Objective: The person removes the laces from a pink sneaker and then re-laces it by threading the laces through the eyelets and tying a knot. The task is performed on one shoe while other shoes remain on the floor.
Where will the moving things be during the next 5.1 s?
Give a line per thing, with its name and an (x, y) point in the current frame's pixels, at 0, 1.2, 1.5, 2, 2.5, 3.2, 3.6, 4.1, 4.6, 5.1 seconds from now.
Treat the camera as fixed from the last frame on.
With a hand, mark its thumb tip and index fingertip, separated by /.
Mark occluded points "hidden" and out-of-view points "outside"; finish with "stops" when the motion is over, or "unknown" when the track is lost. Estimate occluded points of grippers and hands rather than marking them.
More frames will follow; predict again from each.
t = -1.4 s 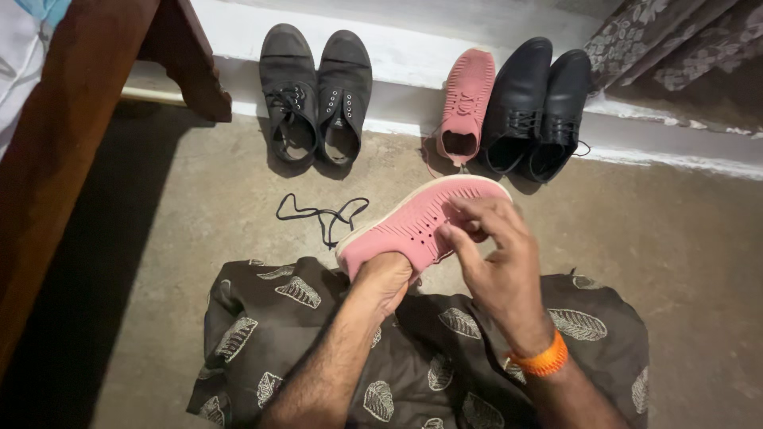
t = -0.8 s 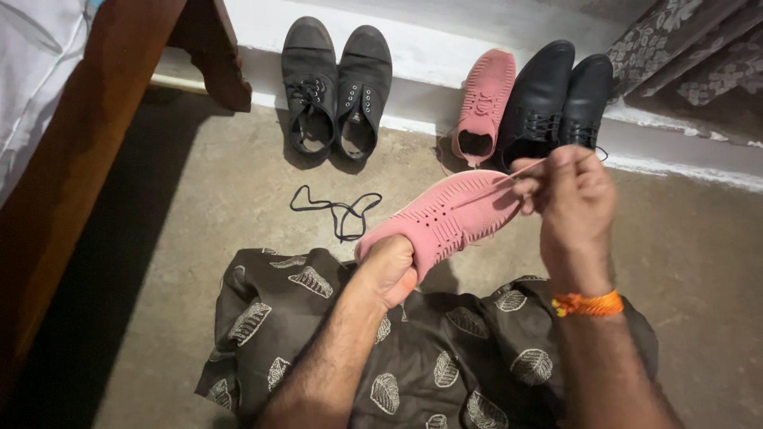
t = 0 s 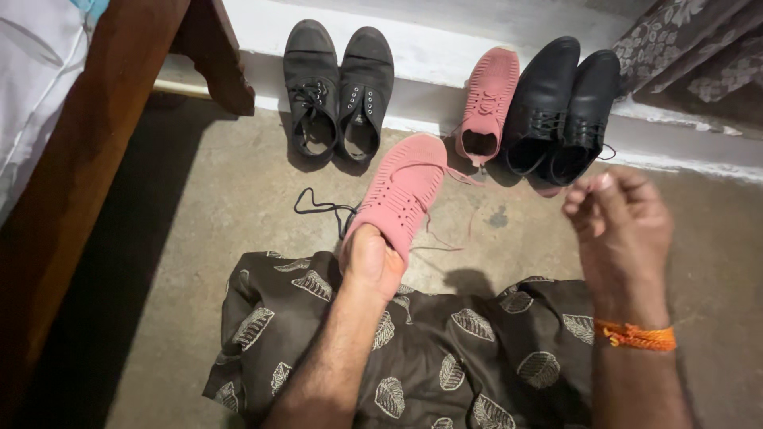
pink knit sneaker: (399, 200) (427, 198) (414, 198) (409, 186) (350, 177) (396, 188) (370, 178) (320, 179) (320, 178) (377, 179)
pink shoelace: (463, 180) (448, 211) (438, 213) (437, 195) (416, 205) (429, 214) (441, 219) (434, 246) (435, 254) (423, 243)
left hand: (395, 224)/(401, 195) (396, 215)/(427, 187) (388, 197)/(414, 181) (373, 189)/(401, 169) (337, 180)/(356, 162) (392, 204)/(404, 191) (365, 185)/(378, 170) (318, 175)/(329, 161) (317, 173)/(328, 158) (361, 180)/(371, 160)
right hand: (604, 179)/(606, 176) (469, 183)/(475, 158) (448, 197)/(449, 195) (480, 227)/(490, 197) (470, 239)/(456, 254) (422, 223)/(406, 227) (476, 247)/(462, 260) (510, 313)/(494, 322) (538, 343)/(511, 348) (504, 328)/(512, 303)

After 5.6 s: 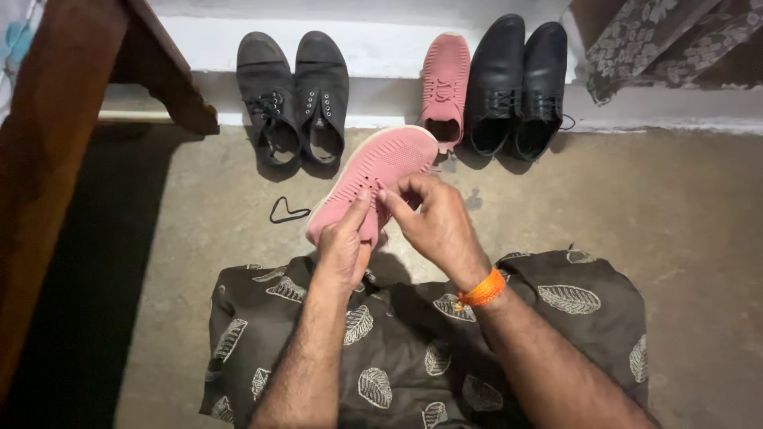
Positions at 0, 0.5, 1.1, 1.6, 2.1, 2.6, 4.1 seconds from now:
pink knit sneaker: (371, 185) (359, 182) (325, 174) (299, 179) (303, 177) (297, 175) (319, 177)
pink shoelace: (381, 197) (386, 215) (382, 208) (418, 239) (395, 250) (382, 256) (409, 247)
left hand: (362, 194)/(375, 186) (344, 182)/(361, 168) (308, 176)/(320, 160) (281, 175)/(290, 161) (284, 177)/(293, 159) (276, 177)/(285, 157) (301, 178)/(314, 160)
right hand: (382, 197)/(391, 194) (388, 205)/(398, 204) (417, 242)/(405, 258) (503, 291)/(486, 303) (483, 313)/(465, 324) (485, 347)/(476, 366) (461, 287)/(446, 308)

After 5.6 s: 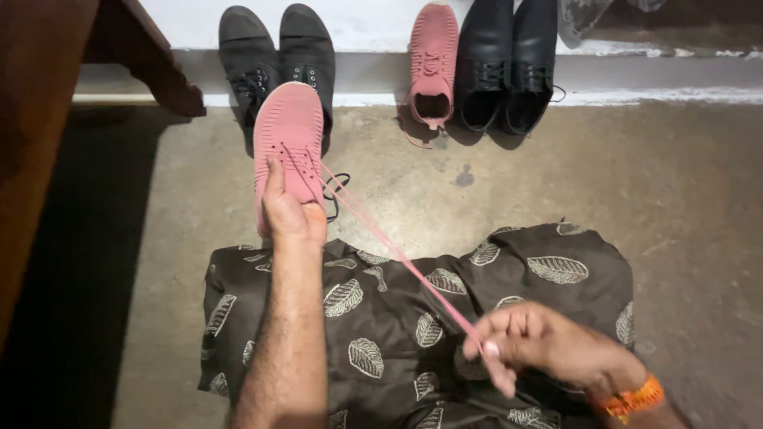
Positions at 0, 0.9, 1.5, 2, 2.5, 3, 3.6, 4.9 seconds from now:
pink knit sneaker: (290, 156) (340, 156) (364, 170) (346, 168) (336, 170) (344, 167) (370, 175) (392, 192)
pink shoelace: (387, 243) (362, 221) (377, 190) (391, 200) (442, 195) (443, 192) (402, 218) (408, 197)
left hand: (271, 157)/(281, 139) (323, 164)/(334, 148) (364, 184)/(366, 169) (359, 181)/(352, 164) (349, 176)/(344, 165) (365, 186)/(366, 188) (386, 192)/(389, 198) (393, 233)/(398, 229)
right hand: (484, 347)/(468, 356) (447, 275)/(452, 255) (384, 201)/(389, 194) (459, 268)/(456, 260) (600, 248)/(593, 237) (586, 212)/(574, 200) (429, 197)/(422, 188) (412, 193)/(435, 160)

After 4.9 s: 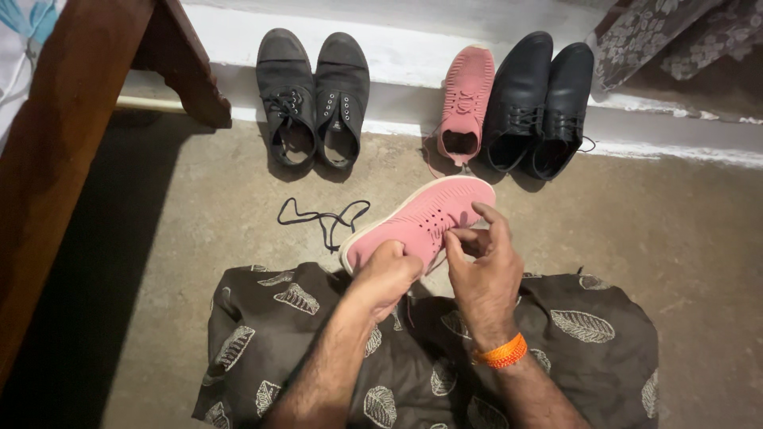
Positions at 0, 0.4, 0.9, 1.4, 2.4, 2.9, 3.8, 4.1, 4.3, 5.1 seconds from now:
pink knit sneaker: (420, 224) (428, 227) (432, 228) (435, 223) (463, 240) (511, 221) (478, 233) (447, 232) (430, 225) (348, 207)
pink shoelace: (444, 236) (447, 238) (442, 240) (448, 242) (484, 254) (408, 210) (484, 251) (454, 245) (440, 235) (488, 218)
left hand: (417, 266)/(422, 262) (419, 247)/(423, 243) (426, 252)/(432, 236) (423, 255)/(429, 249) (439, 250)/(442, 265) (285, 184)/(286, 182) (432, 229)/(448, 231) (441, 234)/(445, 224) (427, 226)/(434, 217) (346, 196)/(348, 189)
right hand: (448, 232)/(475, 202) (451, 235)/(481, 202) (448, 243)/(469, 216) (454, 243)/(476, 218) (540, 209)/(500, 201) (598, 212)/(552, 195) (556, 211)/(523, 187) (514, 198)/(485, 196) (460, 242)/(453, 230) (653, 254)/(646, 252)

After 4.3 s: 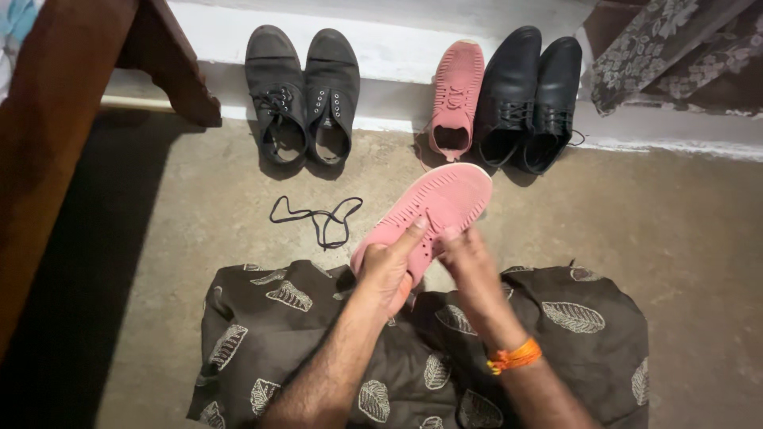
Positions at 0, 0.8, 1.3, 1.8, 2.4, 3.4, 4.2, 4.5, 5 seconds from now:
pink knit sneaker: (423, 222) (341, 204) (390, 214) (409, 225) (415, 222) (422, 227) (422, 228) stops
pink shoelace: (434, 231) (482, 215) (539, 225) (452, 261) (442, 257) (448, 252) (450, 253) (450, 253) (459, 252)
left hand: (420, 222)/(427, 213) (339, 193)/(341, 186) (393, 212)/(399, 220) (419, 225)/(420, 225) (425, 228)/(427, 234) (444, 240)/(439, 258) (445, 241)/(444, 253) (446, 242)/(443, 257) (428, 261)/(438, 269)
right hand: (454, 238)/(447, 226) (644, 248)/(638, 247) (722, 225)/(720, 232) (525, 241)/(519, 220) (491, 246)/(488, 231) (456, 240)/(486, 213) (457, 238)/(489, 209) (457, 238)/(489, 210) (465, 237)/(489, 206)

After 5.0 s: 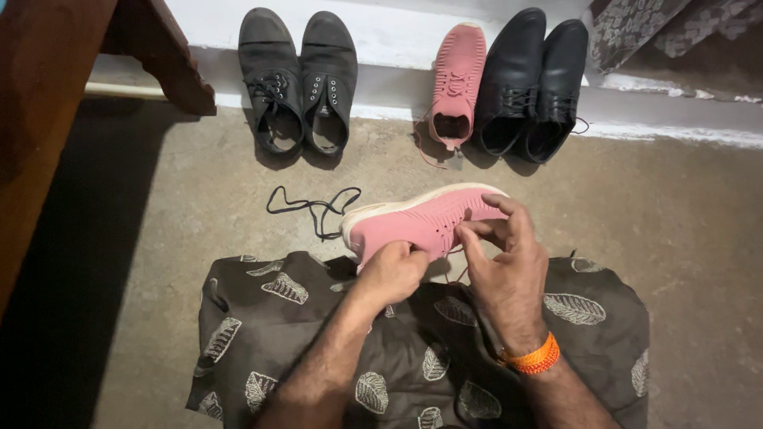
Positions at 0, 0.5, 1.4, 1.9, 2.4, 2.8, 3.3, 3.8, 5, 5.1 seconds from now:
pink knit sneaker: (421, 224) (426, 226) (442, 229) (450, 229) (451, 233) (447, 238) (451, 234) (510, 214) (469, 209) (462, 210)
pink shoelace: (455, 243) (457, 246) (470, 249) (480, 252) (475, 264) (466, 268) (471, 257) (400, 191) (478, 219) (471, 223)
left hand: (424, 252)/(435, 260) (432, 258)/(426, 268) (433, 255)/(438, 261) (433, 266)/(438, 261) (437, 259)/(446, 237) (437, 264)/(447, 241) (428, 257)/(433, 270) (287, 181)/(302, 180) (447, 240)/(454, 243) (450, 244)/(455, 246)
right hand: (462, 228)/(486, 195) (461, 232)/(495, 192) (516, 200)/(501, 202) (532, 201)/(515, 199) (527, 208)/(511, 204) (523, 213)/(510, 208) (540, 212)/(521, 213) (596, 210)/(578, 207) (539, 162)/(516, 159) (527, 163)/(508, 160)

